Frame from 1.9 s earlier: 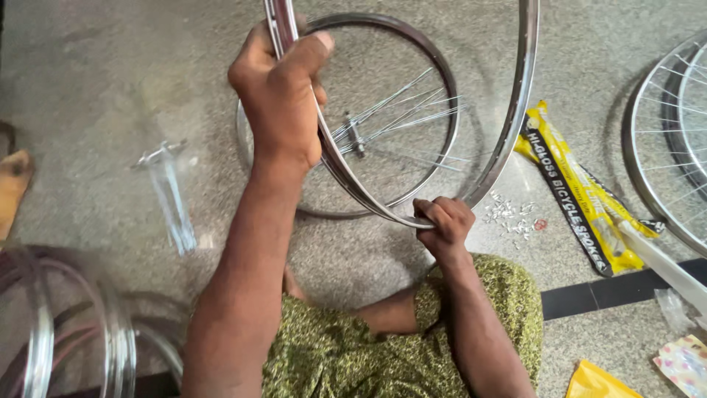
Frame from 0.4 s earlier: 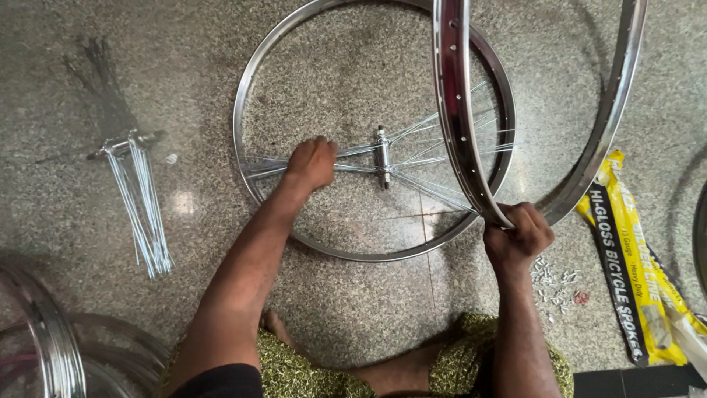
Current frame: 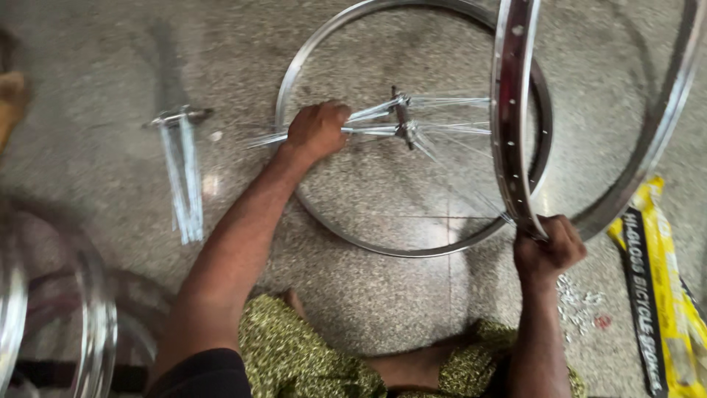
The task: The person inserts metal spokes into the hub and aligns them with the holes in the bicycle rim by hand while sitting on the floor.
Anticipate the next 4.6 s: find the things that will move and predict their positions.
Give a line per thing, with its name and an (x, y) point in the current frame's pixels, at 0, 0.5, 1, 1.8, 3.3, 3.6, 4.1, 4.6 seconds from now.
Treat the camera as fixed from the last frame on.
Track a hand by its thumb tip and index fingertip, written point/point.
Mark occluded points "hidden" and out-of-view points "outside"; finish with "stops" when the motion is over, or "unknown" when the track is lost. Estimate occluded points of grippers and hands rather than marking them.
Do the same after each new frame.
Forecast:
chrome bicycle rim: (599, 88) (522, 81) (463, 105) (448, 130) (491, 108) (491, 183) (453, 124) (404, 162)
chrome bicycle rim: (413, 126) (413, 126) (413, 126) (413, 126) (366, 138) (237, 158) outside outside
slim wheel hub with spokes: (403, 118) (176, 124) outside (22, 374) outside stops
left hand: (339, 129)/(343, 118) (111, 166)/(95, 149) outside outside (243, 154)/(244, 170) (84, 250)/(63, 236) outside outside
right hand: (532, 209)/(533, 228) (519, 199)/(524, 222) (505, 205)/(508, 225) (502, 222)/(500, 240) (493, 229)/(507, 237) (505, 211)/(503, 223) (480, 226)/(478, 248) (416, 263)/(414, 267)

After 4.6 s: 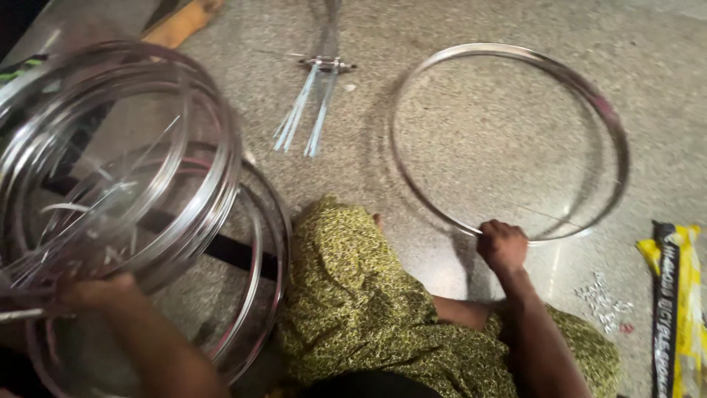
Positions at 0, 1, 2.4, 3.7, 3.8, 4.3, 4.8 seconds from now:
chrome bicycle rim: (509, 144) (475, 151) (478, 122) (546, 45) (541, 56) (537, 81) (515, 88)
chrome bicycle rim: (99, 177) (124, 154) hidden hidden hidden hidden hidden
left hand: (46, 269)/(55, 252) (58, 248)/(63, 250) (453, 219)/(450, 218) (387, 41)/(376, 65) (378, 56)/(365, 61) (375, 72)/(361, 80) (370, 76)/(362, 84)
right hand: (485, 231)/(484, 233) (452, 243)/(458, 236) (541, 213)/(549, 212) (574, 215)/(576, 217) (578, 213)/(580, 215) (589, 191)/(606, 180) (593, 203)/(595, 206)

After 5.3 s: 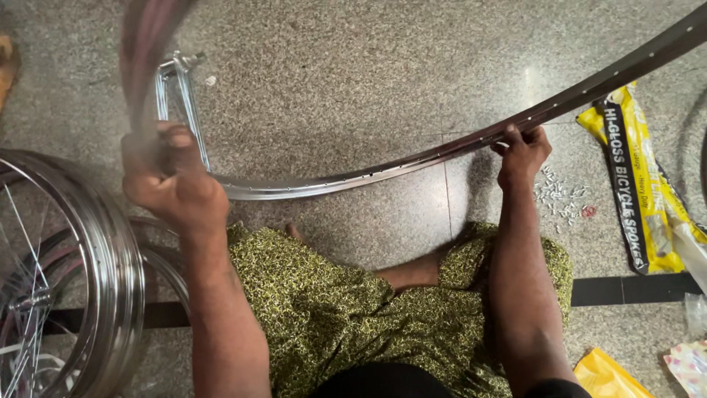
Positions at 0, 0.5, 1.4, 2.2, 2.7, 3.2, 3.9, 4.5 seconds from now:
chrome bicycle rim: (392, 55) (404, 36) (363, 90) (371, 93) stops
thick wheel hub with spokes: (177, 65) (177, 65) (177, 65) (177, 65) (159, 62) (162, 70) (158, 66) (226, 180)
left hand: (178, 139)/(185, 145) (204, 108)/(213, 98) (249, 144)/(242, 143) (214, 128)/(197, 127) (202, 142)/(175, 138) (206, 145)/(192, 151) (99, 105)/(94, 105) (39, 63)/(2, 43)
right hand: (509, 124)/(512, 125) (500, 136)/(504, 136) (477, 127)/(478, 128) (493, 124)/(493, 130) (501, 128)/(504, 125) (500, 128)/(504, 124) (504, 133)/(509, 129) (376, 161)/(382, 130)

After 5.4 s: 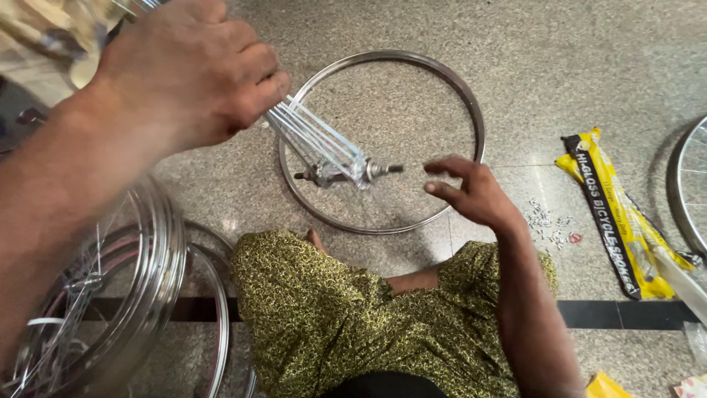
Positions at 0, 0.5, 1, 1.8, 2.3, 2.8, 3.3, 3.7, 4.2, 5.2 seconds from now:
thick wheel hub with spokes: (345, 172) (363, 196) (387, 140) (392, 152) (388, 149) (384, 146) (386, 151) (385, 143) (395, 140) (397, 140)
left hand: (226, 70)/(264, 59) (334, 60)/(280, 62) (296, 116)/(297, 118) (358, 173)/(353, 172) (361, 171)/(350, 170) (361, 169)/(350, 174) (359, 174)/(347, 166) (359, 158)/(353, 137) (359, 160)/(358, 145) (368, 157)/(368, 159)
right hand: (424, 190)/(418, 173) (381, 265)/(339, 200) (433, 180)/(440, 165) (408, 150)/(413, 141) (413, 147)/(411, 150) (397, 146)/(397, 141) (425, 194)/(425, 201) (401, 179)/(394, 182) (403, 176)/(396, 177) (405, 176)/(397, 175)

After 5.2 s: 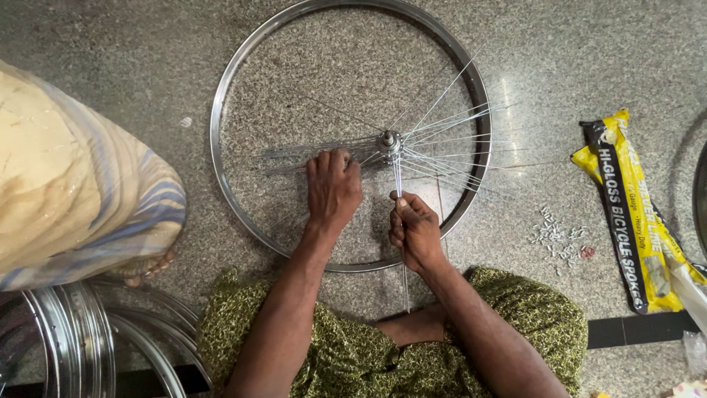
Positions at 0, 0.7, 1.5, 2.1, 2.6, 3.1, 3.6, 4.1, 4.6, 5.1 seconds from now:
chrome bicycle rim: (351, 133) (351, 133) (351, 133) (351, 133) (351, 133) (351, 133) (351, 133) (351, 133) (347, 137) (373, 159)
thick wheel hub with spokes: (390, 144) (393, 144) (394, 144) (394, 144) (394, 142) (390, 140) (394, 143) (393, 154) (400, 148) (394, 158)
left hand: (352, 168)/(352, 170) (381, 195)/(387, 202) (384, 196)/(384, 199) (388, 193)/(383, 196) (388, 194)/(385, 192) (380, 199)/(381, 189) (385, 201)/(386, 189) (396, 210)/(387, 198) (391, 265)/(388, 263) (374, 269)/(371, 281)
right hand: (401, 200)/(390, 196) (400, 206)/(392, 203) (424, 150)/(430, 154) (476, 261)/(457, 246) (409, 192)/(402, 185) (392, 219)/(402, 183) (413, 230)/(400, 224) (408, 235)/(407, 243) (407, 225)/(407, 233) (407, 214)/(408, 224)

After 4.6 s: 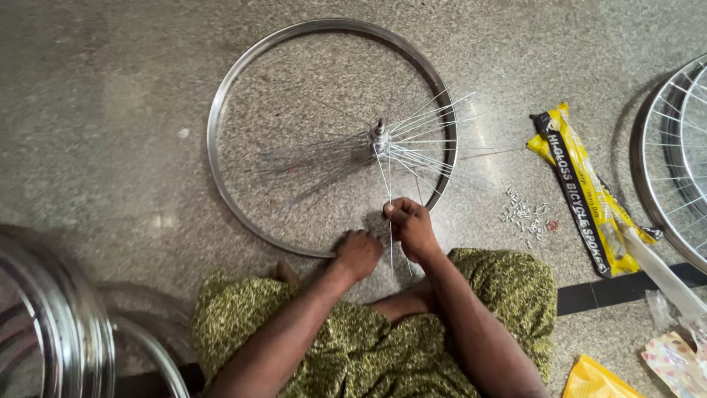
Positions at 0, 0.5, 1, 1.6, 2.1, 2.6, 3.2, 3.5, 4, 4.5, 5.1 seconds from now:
chrome bicycle rim: (333, 138) (356, 157) (348, 153) (341, 175) (337, 177) (329, 179) (333, 190) (336, 189) (331, 185) (337, 178) (337, 175)
thick wheel hub with spokes: (379, 139) (375, 149) (359, 144) (357, 149) (363, 154) (367, 155) (357, 163) (359, 162) (359, 159) stops
left hand: (376, 248)/(374, 247) (361, 253)/(359, 265) (353, 293)/(367, 283) (293, 235)/(294, 228) (293, 235)/(295, 227) (302, 236)/(309, 232) (383, 262)/(376, 278) (379, 266)/(378, 278) (370, 275)/(373, 281) (368, 270)/(374, 271) (375, 260)/(372, 274)
right hand: (388, 206)/(389, 214) (388, 200)/(389, 208) (381, 204)/(382, 212) (383, 215)/(381, 217) (386, 213)/(384, 214) (389, 210)/(385, 213) (370, 220)/(372, 220) (368, 225)/(372, 223) (384, 221)/(383, 216) (393, 226)/(389, 229) (386, 228)/(383, 228)

